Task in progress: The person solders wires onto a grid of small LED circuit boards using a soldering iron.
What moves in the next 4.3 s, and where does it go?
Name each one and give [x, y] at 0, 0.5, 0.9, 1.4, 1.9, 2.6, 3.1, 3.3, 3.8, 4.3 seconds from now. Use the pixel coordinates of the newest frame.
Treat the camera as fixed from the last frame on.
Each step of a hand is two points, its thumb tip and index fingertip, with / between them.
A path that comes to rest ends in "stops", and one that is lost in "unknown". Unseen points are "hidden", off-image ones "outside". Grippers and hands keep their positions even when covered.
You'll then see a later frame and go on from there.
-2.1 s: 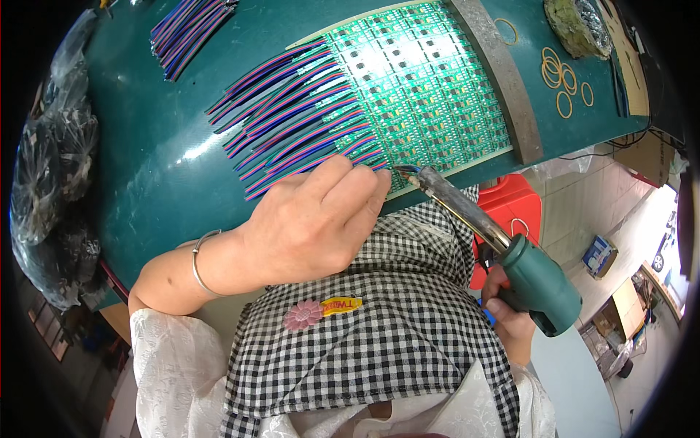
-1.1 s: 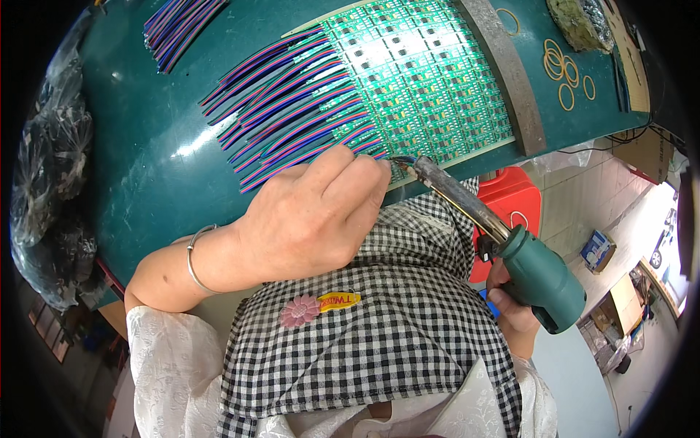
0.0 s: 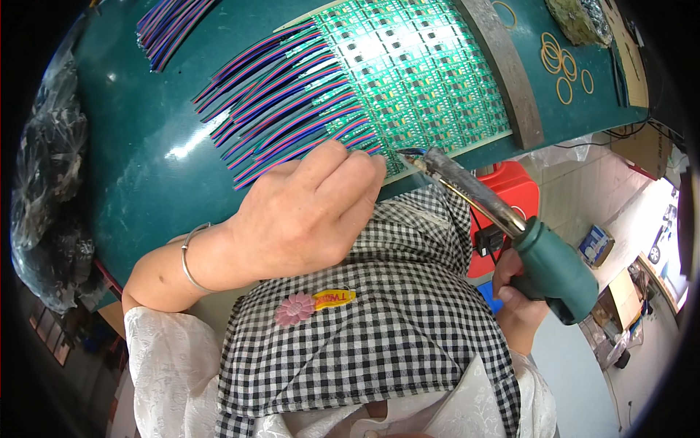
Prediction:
green soldering gun: [546, 256] [537, 258] [549, 254] [553, 257] [536, 262] [544, 257] [566, 246] [624, 219] [648, 145] [661, 205]
left hand: [346, 201]/[378, 160] [346, 200]/[379, 161] [343, 200]/[378, 161] [349, 198]/[380, 164] [348, 200]/[379, 163] [352, 199]/[383, 164] [346, 197]/[378, 162] [340, 199]/[372, 161] [269, 168]/[267, 140] [218, 17]/[206, 18]
right hand: [495, 294]/[512, 247] [484, 289]/[508, 249] [501, 292]/[517, 259] [510, 292]/[520, 260] [486, 290]/[507, 254] [493, 290]/[516, 244] [519, 287]/[530, 234] [573, 261]/[586, 198] [628, 155]/[620, 117] [616, 210]/[641, 187]

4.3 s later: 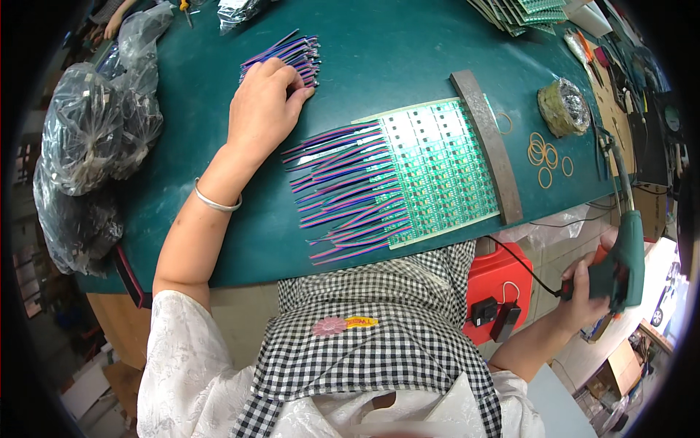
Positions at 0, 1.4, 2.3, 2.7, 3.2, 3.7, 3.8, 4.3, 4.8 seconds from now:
green soldering gun: [627, 246] [548, 265] [543, 271] [528, 307] [515, 316] [514, 314] [513, 314] [512, 315] [524, 312]
left hand: [304, 87]/[295, 84] [323, 109]/[316, 107] [321, 103]/[321, 98] [378, 242]/[405, 228] [373, 244]/[400, 231] [376, 248]/[401, 234] stops
right hand: [585, 261]/[609, 239] [499, 299]/[524, 258] [496, 307]/[517, 265] [481, 340]/[499, 300] [470, 344]/[487, 316] [473, 340]/[485, 316] [471, 337]/[481, 319] [471, 339]/[481, 318] [485, 347]/[496, 309]

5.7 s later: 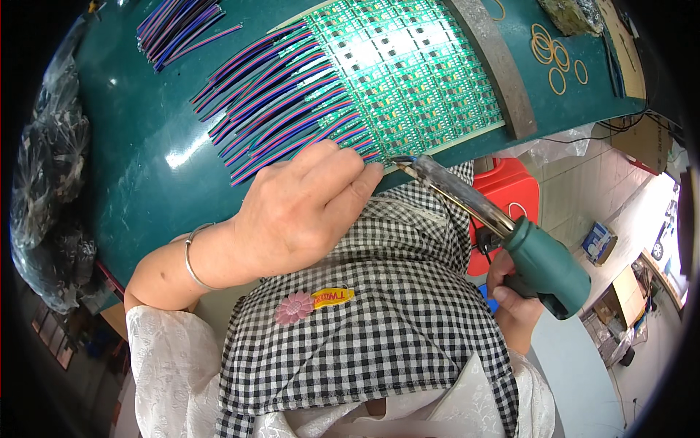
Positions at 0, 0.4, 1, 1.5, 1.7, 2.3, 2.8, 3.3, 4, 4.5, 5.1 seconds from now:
green soldering gun: [538, 255] [534, 255] [539, 260] [527, 262] [557, 254] [641, 128] [657, 150] [647, 195] [585, 191] [584, 168] [565, 168]
multicolored ribbon wire: hidden hidden hidden [249, 199] [254, 200] [304, 231] [346, 254] stops
multicolored ribbon wire: [203, 43] [203, 43] [203, 43] [203, 43] [203, 43] [203, 43] [227, 32] [318, 0] [374, 26] [362, 16] hidden
left hand: [345, 191]/[369, 167] [341, 192]/[370, 168] [348, 199]/[373, 168] [351, 198]/[377, 168] [350, 200]/[379, 167] [338, 208]/[365, 173] [233, 39]/[222, 35] [312, 32]/[308, 20] [344, 54]/[360, 42] [344, 54]/[357, 39] [322, 62]/[361, 38]
right hand: [489, 294]/[508, 246] [490, 293]/[512, 244] [497, 301]/[513, 246] [486, 290]/[500, 258] [506, 294]/[518, 241] [618, 162]/[611, 112] [623, 176]/[629, 131] [559, 246]/[588, 159] [528, 252]/[538, 179] [525, 245]/[528, 165] [504, 234]/[522, 167]

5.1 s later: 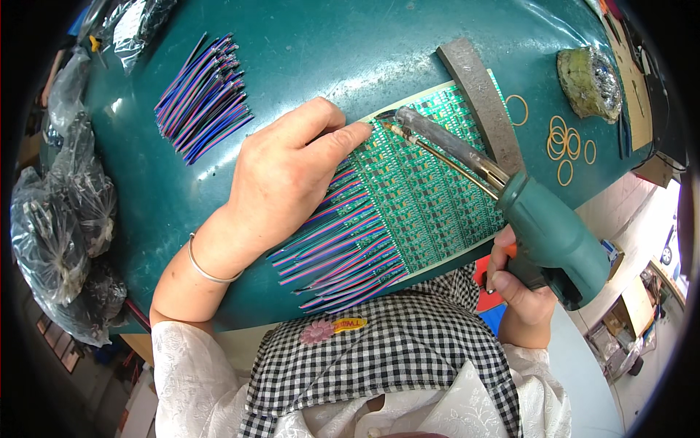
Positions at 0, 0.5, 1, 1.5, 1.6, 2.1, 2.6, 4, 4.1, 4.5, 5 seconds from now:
green soldering gun: [542, 221] [547, 218] [541, 217] [556, 217] [552, 218] [550, 212] [654, 232] [541, 222] [536, 223] [557, 221] [537, 221]
right hand: [485, 279]/[505, 221] [489, 276]/[510, 217] [489, 276]/[509, 221] [506, 272]/[525, 214] [501, 274]/[521, 218] [498, 270]/[514, 229] [615, 262]/[623, 202] [488, 276]/[509, 219] [486, 277]/[505, 224] [489, 274]/[507, 226] [483, 268]/[505, 226]

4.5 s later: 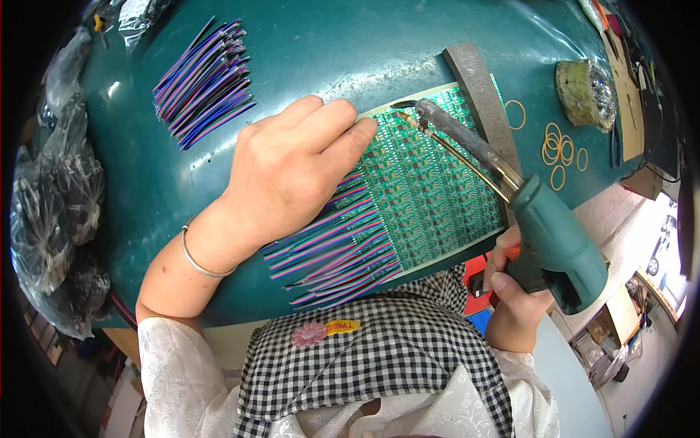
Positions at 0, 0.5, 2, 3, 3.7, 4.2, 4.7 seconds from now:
green soldering gun: [551, 226] [531, 226] [540, 216] [554, 215] [552, 214] [558, 212] [566, 209]
right hand: [484, 276]/[502, 230] [477, 272]/[500, 230] [478, 276]/[504, 220] [499, 277]/[519, 217] [499, 275]/[518, 215] [500, 274]/[517, 216] [509, 267]/[525, 208]

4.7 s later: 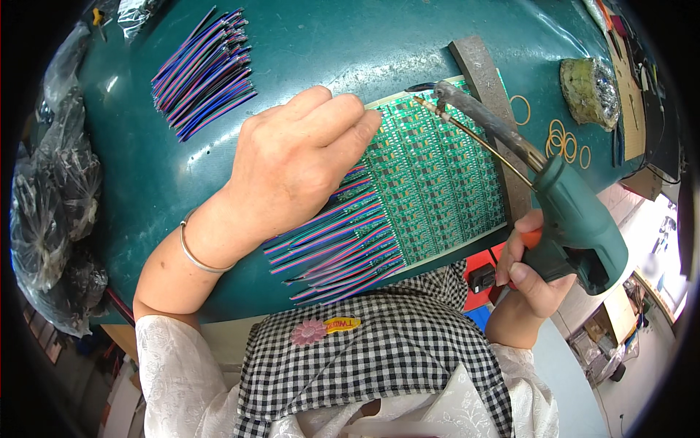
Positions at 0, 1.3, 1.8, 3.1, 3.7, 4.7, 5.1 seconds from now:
green soldering gun: [572, 208] [546, 218] [573, 215] [621, 185] [628, 241] [580, 222] [546, 229]
multicolored ribbon wire: hidden hidden hidden hidden [218, 103] [296, 121] [227, 184]
left hand: [347, 142]/[367, 117] [348, 142]/[364, 117] [343, 140]/[369, 115] [256, 137]/[258, 126] [230, 100]/[233, 89] [289, 123]/[294, 106] [345, 135]/[367, 115]
right hand: [513, 266]/[530, 206] [493, 271]/[514, 217] [516, 271]/[530, 211] [584, 198]/[610, 179] [566, 274]/[600, 221] [517, 265]/[543, 206] [490, 276]/[513, 217]

